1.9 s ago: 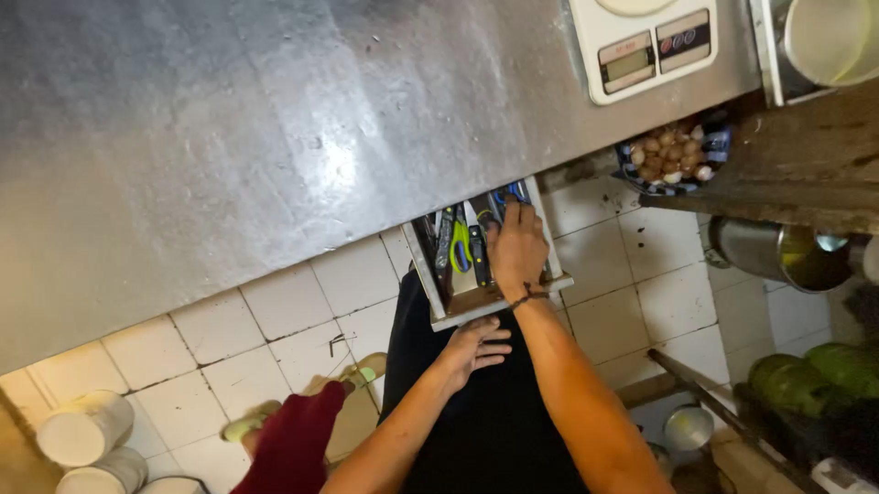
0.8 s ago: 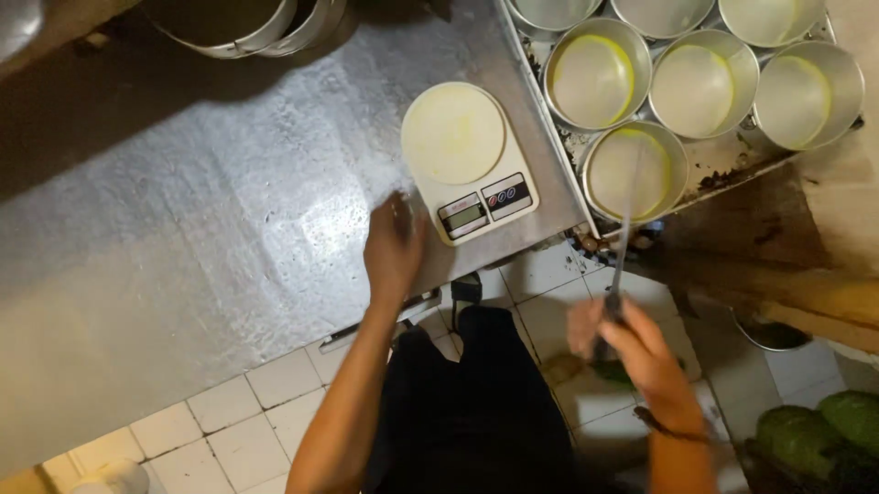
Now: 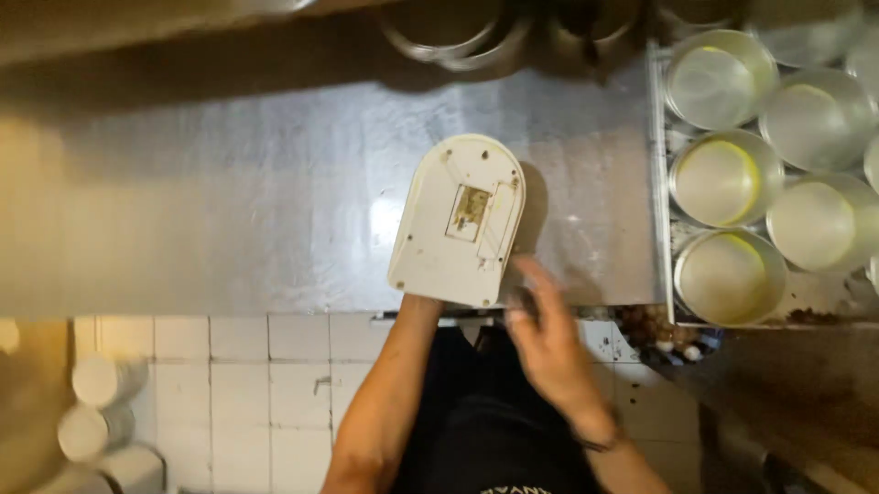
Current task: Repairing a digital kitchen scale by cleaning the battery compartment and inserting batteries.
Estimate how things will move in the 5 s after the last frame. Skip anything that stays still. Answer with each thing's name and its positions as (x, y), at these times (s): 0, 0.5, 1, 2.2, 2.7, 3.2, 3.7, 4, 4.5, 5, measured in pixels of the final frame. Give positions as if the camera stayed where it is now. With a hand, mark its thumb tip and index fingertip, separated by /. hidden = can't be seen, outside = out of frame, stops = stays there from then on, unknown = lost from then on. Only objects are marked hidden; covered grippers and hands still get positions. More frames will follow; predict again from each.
white digital kitchen scale: (459, 221) (423, 245) (432, 256) (427, 269) (434, 261) (434, 248) (434, 248) (434, 248) (434, 248) (422, 259)
long black-handled knife: (523, 295) (526, 329) (521, 347) (573, 214) (573, 214) (573, 214) (573, 214) (568, 212) (615, 200) (640, 221)
white battery cover: (499, 220) (442, 246) (442, 255) (427, 244) (464, 221) (536, 199) stops
small metal battery contact: hidden hidden hidden hidden hidden hidden hidden (361, 223) (340, 219) (340, 219)
left hand: (413, 182)/(435, 175) (369, 242)/(406, 231) (384, 281)/(411, 264) (432, 313)/(426, 295) (429, 302)/(413, 283) (452, 288)/(448, 263) (457, 249)/(455, 248) (339, 229)/(341, 215) (362, 280)/(348, 267) (414, 315)/(371, 284)
right hand: (512, 314)/(518, 261) (541, 392)/(529, 349) (520, 413)/(503, 366) (435, 285)/(449, 237) (491, 241)/(494, 226) (541, 252)/(546, 234) (526, 272)/(528, 249) (552, 242)/(555, 218) (587, 253)/(587, 223) (598, 251)/(597, 222)

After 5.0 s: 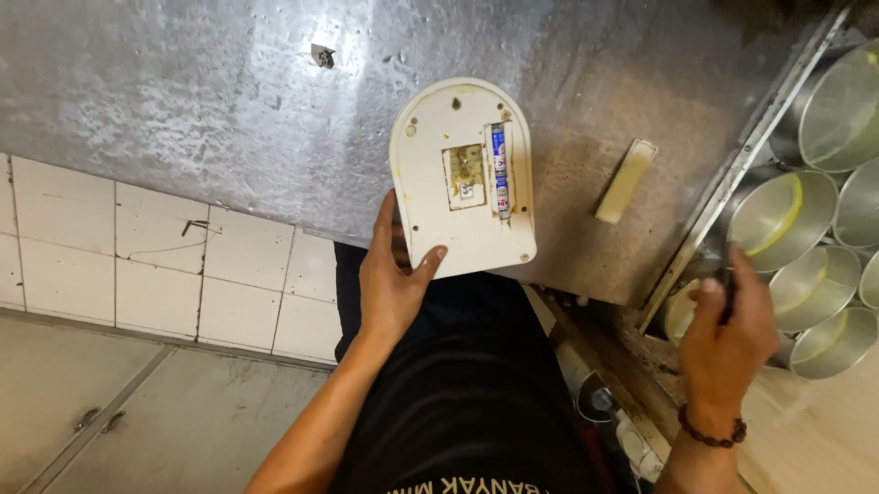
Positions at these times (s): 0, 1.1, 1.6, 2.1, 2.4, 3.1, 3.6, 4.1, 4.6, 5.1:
white digital kitchen scale: (464, 178) (473, 184) (480, 182) (465, 168) (466, 171) (461, 172) (457, 166) (475, 176) (470, 161) (467, 165)
long black-handled knife: (732, 233) (636, 180) stops
blue and white AA battery: (499, 150) (507, 138) (511, 137) (516, 135) (519, 135) (536, 107) (547, 89) stops
blue and white AA battery: (503, 198) (503, 198) (503, 198) (503, 198) (503, 198) (503, 198) (518, 178) (527, 170) (518, 123) (506, 116)
left hand: (441, 256)/(388, 194) (505, 163)/(526, 83) (524, 127)/(571, 61) (524, 171)/(546, 130) (531, 137)/(543, 122) (543, 139)/(546, 125) (508, 189)/(513, 135) (503, 126)/(495, 86) (514, 169)/(538, 82) (510, 152)/(566, 69)
right hand: (717, 280)/(736, 246) (517, 248)/(517, 229) (518, 238)/(516, 218) (515, 237)/(512, 222) (517, 240)/(515, 225) (513, 237)/(512, 223) (510, 237)/(509, 224) (528, 241)/(524, 231) (523, 231)/(522, 222) (520, 233)/(518, 222)

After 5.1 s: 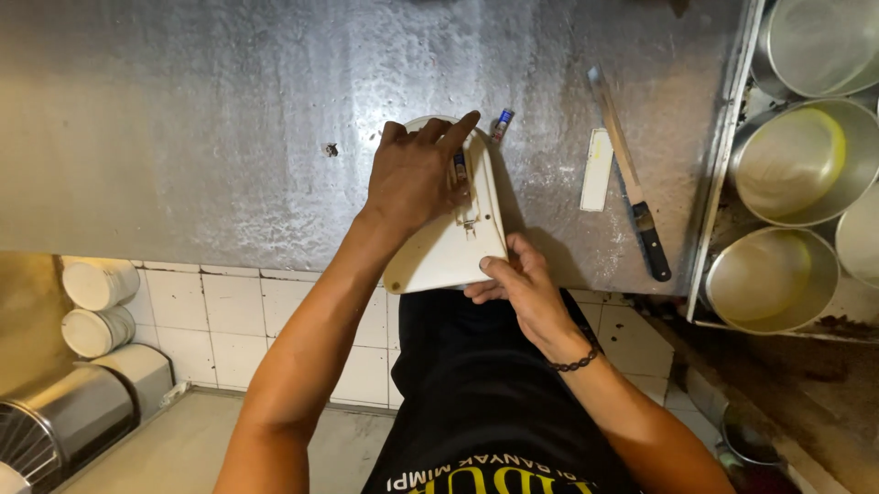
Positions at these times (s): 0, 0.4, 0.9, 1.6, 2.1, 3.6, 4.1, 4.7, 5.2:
white digital kitchen scale: (445, 213) (452, 199) (453, 206) (629, 270) stops
blue and white AA battery: (460, 165) (473, 111) (667, 131) stops
gray cleaning cloth: hidden hidden hidden hidden hidden outside outside (376, 464) (625, 356)
utensil drawer: hidden hidden hidden (413, 301) (397, 328) hidden hidden hidden hidden
left hand: (457, 194)/(475, 117) (420, 136)/(434, 81) (436, 127)/(430, 93) (290, 270)/(253, 249) (368, 316)/(393, 295) (473, 387)/(492, 378) outside unknown
right hand: (484, 260)/(489, 251) (499, 259)/(499, 247) (494, 268)/(498, 257) (641, 276)/(686, 214) (568, 325)/(583, 281) (510, 421)/(509, 415) (513, 426)/(510, 418) (536, 485)/(528, 464) (670, 432)/(645, 437)

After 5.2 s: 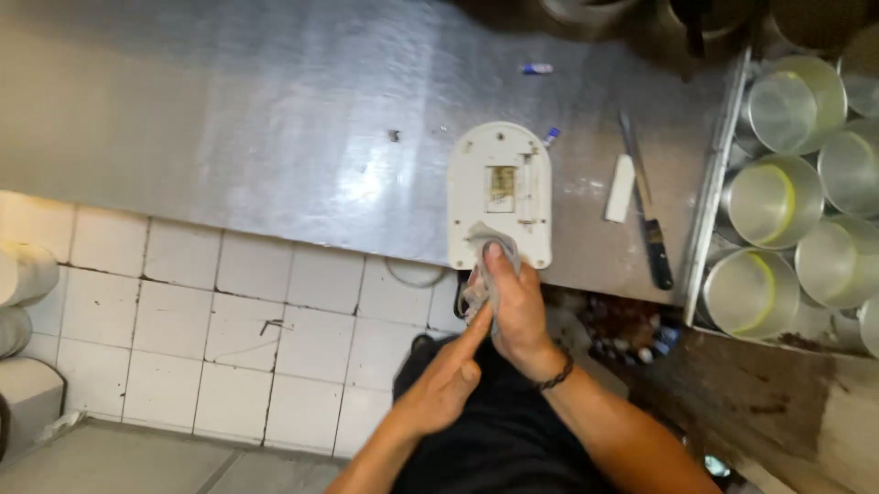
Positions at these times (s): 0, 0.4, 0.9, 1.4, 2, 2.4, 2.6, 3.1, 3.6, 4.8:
white digital kitchen scale: (500, 195) (500, 195) (506, 204) (501, 209) (504, 211) (503, 209) (505, 210) (509, 213) stops
gray cleaning cloth: (488, 263) (495, 256) (587, 181) (531, 253) (532, 200) (533, 244) (530, 251) (574, 201) (547, 215) (534, 256)
left hand: (474, 371)/(494, 308) (510, 261)/(511, 226) (509, 164)/(480, 120) (511, 165)/(488, 121) (512, 166)/(488, 122) (512, 166)/(488, 123) (513, 168)/(491, 124) (519, 171)/(496, 129) (519, 174)/(499, 130) (523, 179)/(506, 134)
right hand: (498, 254)/(479, 269) (508, 205)/(492, 202) (570, 160)/(569, 138) (543, 218)/(534, 202) (533, 165)/(525, 158) (528, 209)/(524, 208) (531, 214)/(531, 217) (572, 174)/(569, 146) (548, 194)/(544, 186) (544, 231)/(540, 231)

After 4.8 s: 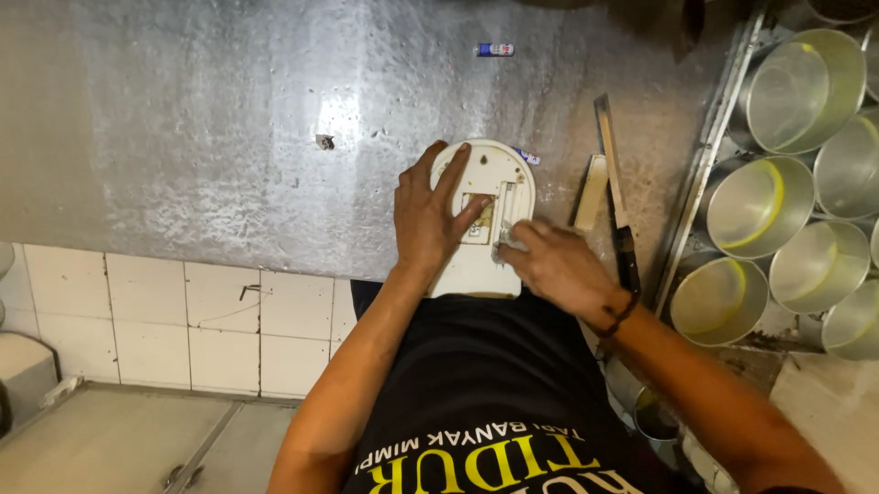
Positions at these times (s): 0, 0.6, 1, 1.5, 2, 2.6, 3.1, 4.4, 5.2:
white digital kitchen scale: (479, 220) (482, 216) (483, 221) (484, 215) (484, 214) (482, 214) (483, 215) (468, 173) (446, 171)
gray cleaning cloth: (510, 246) (563, 241) (511, 249) (508, 253) (540, 204) (519, 186) (528, 179) (566, 217) (554, 249)
left hand: (490, 201)/(470, 148) (490, 200)/(468, 145) (494, 204)/(477, 151) (495, 203)/(477, 149) (494, 197)/(472, 142) (495, 197)/(475, 142) (495, 196)/(474, 141) (452, 187)/(429, 153) (423, 224)/(383, 180)
right hand: (512, 260)/(508, 257) (552, 235)/(551, 223) (509, 252)/(509, 256) (514, 258)/(504, 254) (538, 200)/(538, 186) (514, 186)/(515, 178) (516, 198)/(527, 158) (561, 198)/(572, 166) (532, 268)/(534, 248)

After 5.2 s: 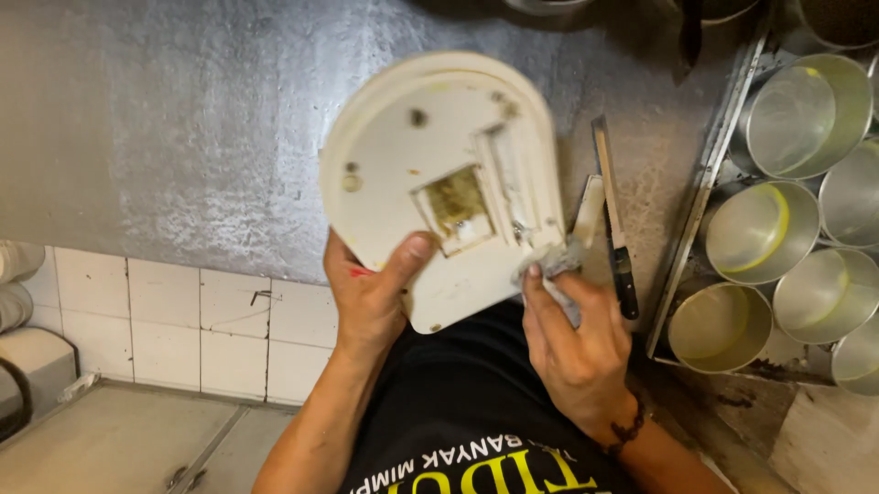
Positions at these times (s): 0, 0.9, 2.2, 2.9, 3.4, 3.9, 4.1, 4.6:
white digital kitchen scale: (442, 189) (422, 183) (464, 280) (312, 219) (357, 254) (335, 331) (313, 340) (339, 341)
long black-handled knife: (615, 220) (615, 220) (615, 220) (615, 220) (664, 218) (576, 330) (561, 331) (565, 327)
gray cleaning cloth: (554, 268) (545, 240) (608, 319) (512, 255) stops
left hand: (417, 241)/(381, 197) (416, 239)/(363, 183) (432, 338)/(401, 286) (317, 279)/(254, 223) (364, 316)/(320, 281) (253, 348)/(269, 313) (271, 385)/(223, 354) (248, 339)/(286, 297)
right hand: (528, 286)/(530, 266) (529, 258)/(522, 243) (575, 321)/(616, 274) (560, 240)/(579, 207) (676, 286)/(683, 268) (638, 372)/(621, 323) (627, 381)/(599, 329) (635, 408)/(610, 341)

